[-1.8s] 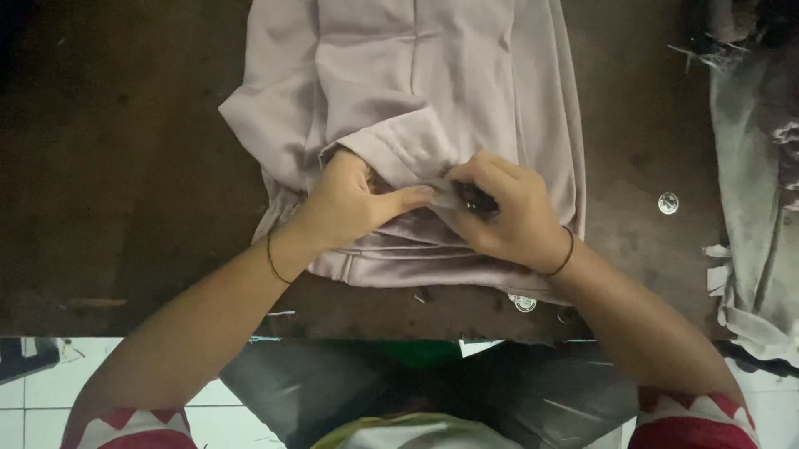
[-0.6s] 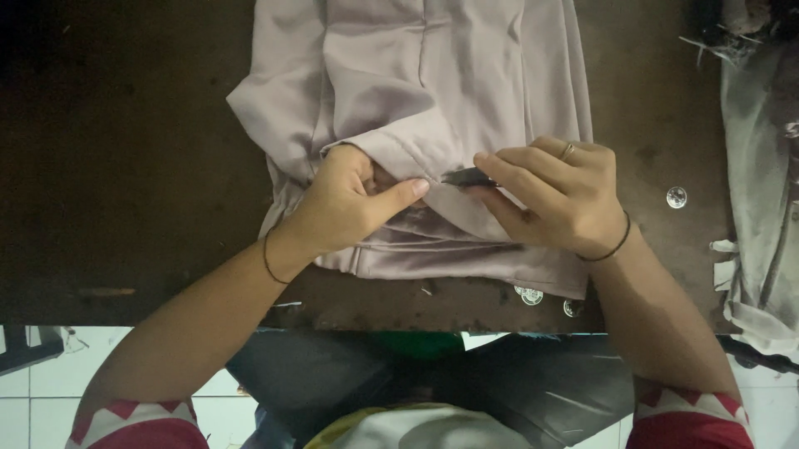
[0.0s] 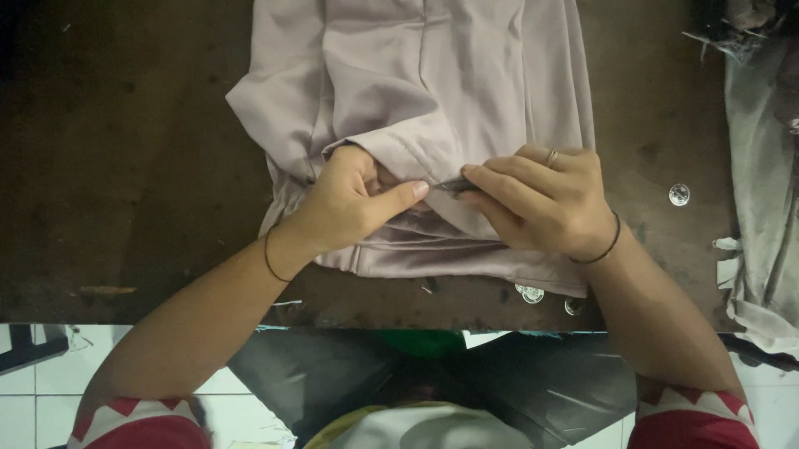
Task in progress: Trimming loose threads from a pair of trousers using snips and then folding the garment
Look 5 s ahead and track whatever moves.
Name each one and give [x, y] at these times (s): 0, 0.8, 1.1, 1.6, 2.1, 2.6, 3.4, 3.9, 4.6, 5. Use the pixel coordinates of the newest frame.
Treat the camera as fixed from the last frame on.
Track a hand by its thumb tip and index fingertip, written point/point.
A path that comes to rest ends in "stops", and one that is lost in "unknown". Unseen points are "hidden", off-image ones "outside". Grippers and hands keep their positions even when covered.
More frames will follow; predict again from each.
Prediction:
black thread snips: [464, 183] [471, 174] [467, 184] [472, 182] [468, 188] [475, 181] [473, 186] [467, 190] [488, 183] [473, 191]
left hand: [430, 180]/[439, 169] [429, 183]/[433, 165] [434, 179]/[439, 165] [430, 183]/[435, 165] [433, 184]/[440, 166] [427, 195]/[433, 173] [431, 191]/[437, 166] [427, 196]/[434, 176] [432, 187]/[436, 164] [434, 195]/[444, 171]
right hand: [469, 183]/[465, 173] [474, 179]/[476, 159] [473, 185]/[473, 168] [477, 186]/[480, 166] [472, 192]/[470, 178] [480, 181]/[479, 169] [478, 184]/[476, 171] [475, 192]/[470, 178] [480, 191]/[485, 168] [469, 197]/[472, 172]

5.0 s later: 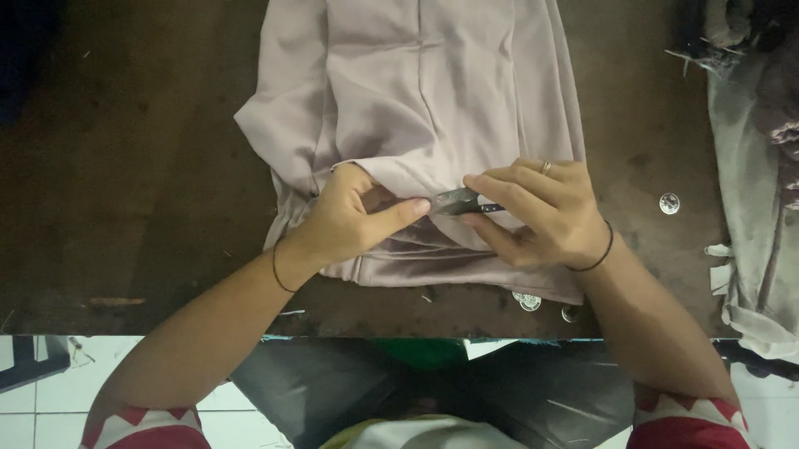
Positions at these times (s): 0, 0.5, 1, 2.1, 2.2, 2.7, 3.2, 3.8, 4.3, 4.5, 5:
pale pink trousers: [417, 130] [418, 129] [417, 130] [417, 129] [417, 129] [425, 123] [427, 121] [439, 110] [493, 104] [485, 102] [455, 101]
black thread snips: [467, 201] [468, 204] [466, 204] [482, 189] [483, 191] [500, 205] [509, 189] [511, 189] [544, 144] [543, 141] [551, 134]
left hand: [431, 206]/[439, 183] [432, 207]/[441, 185] [431, 209]/[439, 189] [428, 201]/[433, 181] [432, 199]/[436, 180] [423, 207]/[428, 186] [416, 200]/[422, 175] [450, 202]/[437, 176] [482, 183]/[502, 125] [460, 144]/[467, 143] [443, 155]/[444, 152]
right hand: [464, 206]/[466, 184] [463, 208]/[465, 188] [464, 207]/[465, 190] [482, 192]/[480, 182] [472, 202]/[478, 175] [478, 214]/[468, 194] [461, 260]/[474, 170] [491, 191]/[486, 174] [519, 158]/[512, 161] [516, 153]/[511, 154] [514, 145]/[520, 113]

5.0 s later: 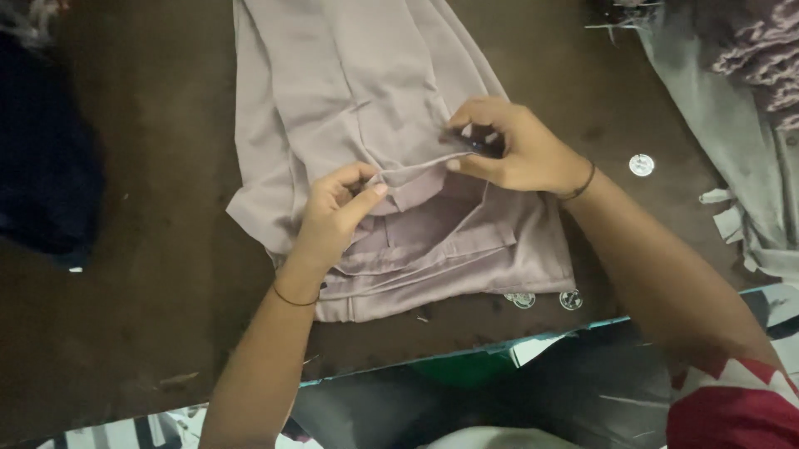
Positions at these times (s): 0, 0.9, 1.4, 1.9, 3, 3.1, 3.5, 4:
pale pink trousers: [382, 145] [367, 161] [367, 158] [364, 162] [371, 160] [371, 159] [368, 162] [362, 169]
black thread snips: [477, 143] [457, 154] [451, 176] [448, 182] [438, 207] [439, 205] [444, 205] [442, 199]
left hand: [385, 191]/[388, 189] [390, 180]/[398, 183] [384, 178]/[388, 196] [399, 202]/[402, 198] [401, 198]/[404, 198] [403, 198]/[406, 199] [398, 194]/[405, 194] [388, 186]/[391, 182]
right hand: [448, 163]/[444, 135] [428, 175]/[421, 174] [410, 198]/[407, 163] [417, 190]/[421, 186] [417, 231]/[436, 212] [415, 228]/[442, 221] [423, 226]/[433, 220] [425, 221]/[416, 194]

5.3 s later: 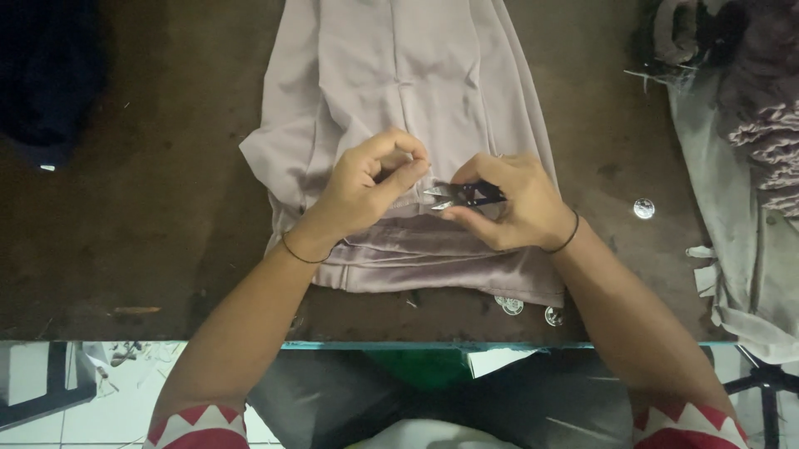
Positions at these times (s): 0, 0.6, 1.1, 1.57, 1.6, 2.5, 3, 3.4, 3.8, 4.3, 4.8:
pale pink trousers: [403, 137] [400, 137] [396, 141] [405, 138] [406, 138] [388, 132] [403, 119] [403, 131] [400, 127] [392, 136] [391, 135]
black thread snips: [464, 195] [463, 194] [468, 189] [480, 177] [481, 178] [534, 187] [554, 54] [548, 63] [559, 69] [467, 214] [492, 209]
left hand: [425, 165]/[430, 162] [421, 162]/[425, 159] [400, 145]/[403, 138] [112, 232]/[130, 280] [111, 242]/[129, 286] [300, 169]/[285, 185] [303, 81]/[299, 85] [333, 117]/[326, 92] [309, 88]/[299, 61] [405, 267]/[385, 226] [389, 247]/[382, 226]
right hand: [444, 209]/[453, 189] [442, 207]/[452, 191] [443, 201]/[448, 176] [450, 191]/[466, 181] [451, 193]/[463, 179] [525, 214]/[502, 167] [518, 81]/[527, 34] [518, 92]/[512, 72] [540, 79]/[519, 69] [454, 250]/[441, 212] [480, 231]/[466, 211]

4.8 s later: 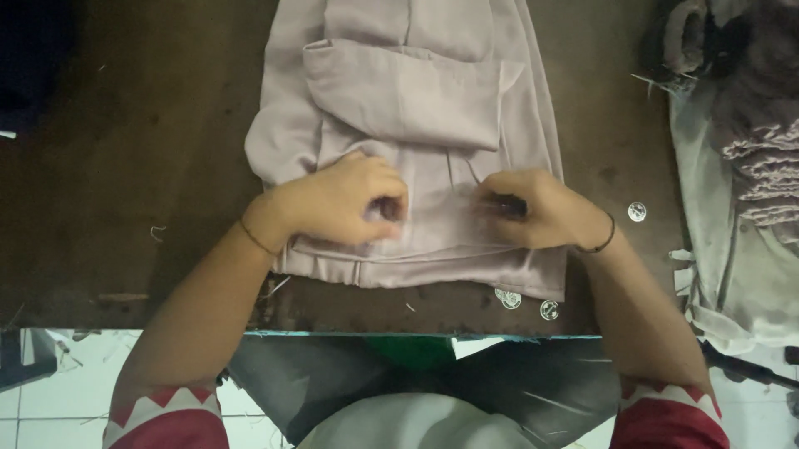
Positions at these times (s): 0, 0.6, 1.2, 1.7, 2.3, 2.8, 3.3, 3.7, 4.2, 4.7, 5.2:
pale pink trousers: [407, 125] [409, 124] [415, 128] [414, 136] [412, 144] [422, 140] [423, 138] [429, 141] [422, 128] stops
black thread snips: [502, 207] [512, 221] [530, 218] [538, 164] [543, 162] [549, 174] [538, 180] [540, 169] [519, 157] [529, 148] [537, 144]
left hand: [402, 242]/[393, 219] [353, 252]/[343, 225] [323, 235]/[329, 227] [324, 217]/[333, 208] [296, 219]/[301, 207] [298, 213]/[305, 205] [461, 252]/[465, 177] [459, 200]/[469, 205] [446, 163]/[470, 158] [470, 185]/[473, 176] [475, 190]/[476, 171]
right hand: [488, 228]/[476, 207] [510, 258]/[506, 220] [516, 238]/[507, 238] [524, 200]/[516, 181] [525, 199]/[517, 180] [525, 208]/[517, 193] [527, 206]/[517, 201] [527, 199]/[510, 181] [491, 180]/[486, 170] [499, 179]/[497, 160] [505, 169]/[504, 154]

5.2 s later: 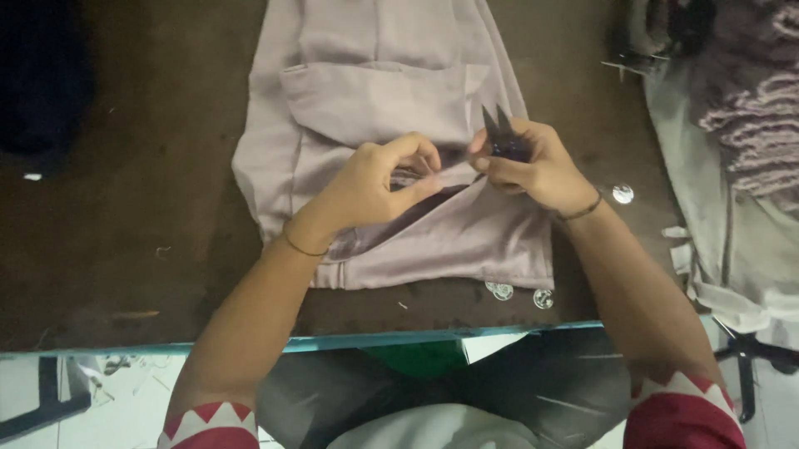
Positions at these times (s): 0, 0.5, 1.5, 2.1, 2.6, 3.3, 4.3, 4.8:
black thread snips: [503, 137] [499, 144] [475, 190] [471, 193] [462, 199] [446, 202] [479, 167] [481, 162]
left hand: [443, 185]/[443, 167] [424, 160]/[428, 152] [432, 173]/[435, 165] [431, 164]/[436, 158] [428, 161]/[432, 157] [432, 156]/[439, 150] outside/[36, 408] [277, 369]/[274, 395]
right hand: [476, 164]/[474, 150] [470, 164]/[468, 152] [455, 202]/[455, 181] [450, 203]/[453, 181] [443, 213]/[444, 190] [434, 214]/[438, 206] [442, 193]/[451, 190] [446, 191]/[453, 186]

